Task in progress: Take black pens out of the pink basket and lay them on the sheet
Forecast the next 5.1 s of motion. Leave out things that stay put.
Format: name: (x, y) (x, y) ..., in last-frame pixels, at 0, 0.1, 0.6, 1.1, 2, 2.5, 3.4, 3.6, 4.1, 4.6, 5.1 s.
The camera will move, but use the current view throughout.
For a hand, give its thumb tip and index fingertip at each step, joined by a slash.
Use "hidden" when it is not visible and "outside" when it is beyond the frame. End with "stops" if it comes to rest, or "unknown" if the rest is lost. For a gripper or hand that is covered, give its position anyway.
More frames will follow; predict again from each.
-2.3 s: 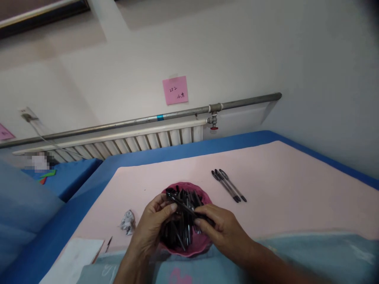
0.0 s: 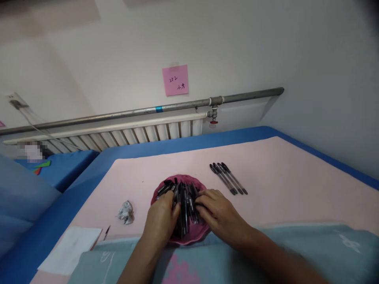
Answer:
black pen with clear barrel: hidden hidden hidden hidden hidden hidden (189, 209) (192, 214) (188, 209) (192, 215) (173, 197)
left hand: (177, 201)/(177, 202) (180, 204)/(179, 205) (185, 208)/(182, 207) (185, 211)/(184, 212) (177, 207)/(175, 199) (182, 207)/(183, 211) (198, 214)/(196, 219) (197, 210)/(198, 219) (200, 214)/(199, 225) (201, 219)/(193, 231) (179, 192)/(181, 202)
right hand: (199, 205)/(194, 206) (199, 205)/(194, 207) (199, 206)/(194, 208) (199, 207)/(195, 209) (199, 207)/(196, 210) (199, 208)/(196, 210) (198, 202)/(196, 204) (215, 180)/(215, 185) (220, 177)/(217, 181) (214, 186)/(211, 190) (213, 194)/(208, 196)

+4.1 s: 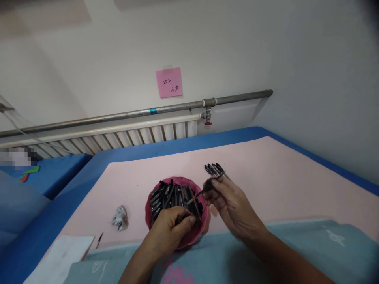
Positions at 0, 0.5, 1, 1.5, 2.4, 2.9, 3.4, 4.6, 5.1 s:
black pen with clear barrel: (182, 211) (186, 218) (167, 200) (165, 204) (170, 193) (172, 193) (174, 194) (175, 199) (188, 191)
left hand: (194, 216)/(193, 228) (195, 221)/(187, 234) (173, 195)/(175, 205) (173, 196)/(174, 196) (164, 189)/(164, 185) (166, 189)/(165, 186) (167, 189)/(167, 187) (169, 192)/(170, 191) (151, 187)/(153, 185)
right hand: (213, 179)/(210, 182) (207, 188)/(205, 192) (207, 195)/(202, 197) (205, 205)/(198, 204) (196, 200)/(195, 197) (198, 201)/(195, 198) (195, 205)/(193, 202) (193, 209)/(191, 207) (195, 201)/(191, 200)

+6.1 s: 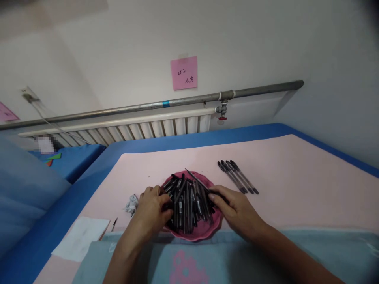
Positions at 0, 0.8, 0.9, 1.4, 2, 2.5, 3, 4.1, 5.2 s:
black pen with clear barrel: (203, 185) (197, 187) (191, 193) (189, 194) (190, 198) (194, 200) (204, 189) (206, 192) (204, 193)
left hand: (169, 209)/(172, 207) (169, 192)/(170, 190) (164, 185)/(162, 181) (166, 184)/(163, 181) (175, 191)/(173, 189) (183, 191)/(181, 189) (168, 188)/(172, 183) (183, 196)/(184, 194) (183, 202)/(185, 194)
right hand: (212, 193)/(206, 196) (212, 198)/(204, 196) (211, 202)/(201, 199) (209, 205)/(199, 201) (208, 209)/(199, 207) (205, 210)/(200, 212) (211, 195)/(206, 197) (210, 198)/(204, 197) (210, 199)/(204, 199)

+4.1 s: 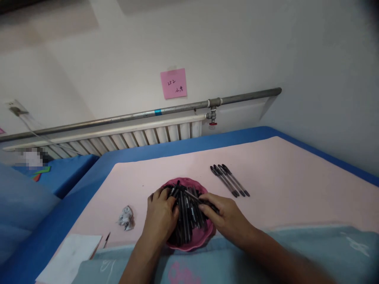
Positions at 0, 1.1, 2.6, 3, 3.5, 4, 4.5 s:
black pen with clear barrel: (197, 199) (195, 199) (189, 203) (187, 206) stops
left hand: (176, 204)/(177, 202) (176, 210)/(178, 202) (165, 199)/(169, 192) (167, 200)/(166, 193) (168, 194)/(166, 198) (168, 196)/(168, 195) (167, 193)/(167, 200)
right hand: (201, 204)/(195, 203) (201, 205)/(196, 205) (202, 209)/(195, 207) (200, 213)/(195, 213) stops

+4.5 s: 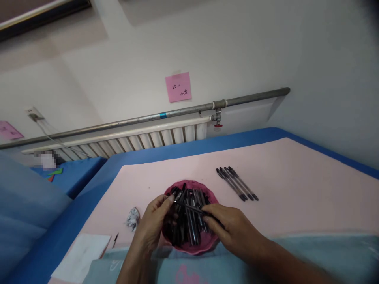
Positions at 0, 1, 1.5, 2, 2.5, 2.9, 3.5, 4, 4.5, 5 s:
black pen with clear barrel: (192, 207) (193, 205) (173, 202) (178, 205) (193, 246) (200, 235) (201, 227) (205, 219) (253, 176) (253, 187)
black pen cap: hidden hidden hidden hidden (212, 189) (212, 191) (211, 196) (212, 194) (245, 168) (241, 174)
left hand: (174, 196)/(174, 203) (179, 198)/(181, 198) (168, 193)/(168, 195) (176, 198)/(178, 197) (196, 219)/(199, 221) (203, 224)/(207, 231) (207, 218)/(205, 206) (201, 213)/(198, 197) (177, 195)/(178, 195) (172, 199)/(174, 202)
right hand: (207, 217)/(199, 215) (204, 214)/(200, 219) (201, 223)/(195, 218) (201, 224)/(194, 217) (212, 194)/(212, 180) (212, 198)/(213, 180) (212, 200)/(211, 184) (212, 203)/(209, 192) (248, 173)/(246, 167) (226, 185)/(222, 184)

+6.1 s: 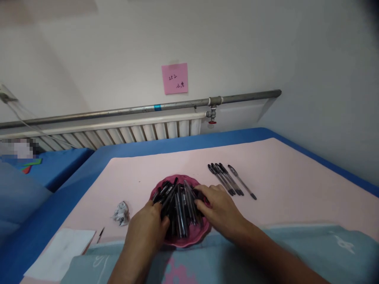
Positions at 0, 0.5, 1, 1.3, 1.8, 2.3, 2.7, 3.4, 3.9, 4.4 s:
black pen with clear barrel: (192, 193) (192, 199) (179, 216) (179, 215) (179, 207) (168, 196) (169, 197) (170, 196) (173, 196) (173, 197)
left hand: (163, 213)/(162, 216) (158, 198)/(157, 201) (157, 190)/(154, 186) (158, 189)/(155, 185) (175, 198)/(176, 190) (166, 189)/(166, 186) (165, 188)/(167, 185) (172, 192)/(172, 187) (176, 194)/(174, 189) (177, 195)/(175, 190)
right hand: (199, 199)/(192, 193) (200, 208)/(191, 200) (193, 228)/(182, 222) (193, 228)/(181, 222) (193, 223)/(184, 216) (205, 191)/(199, 189) (203, 200)/(196, 198) (203, 186)/(203, 190) (196, 205)/(195, 200) (197, 206)/(195, 203)

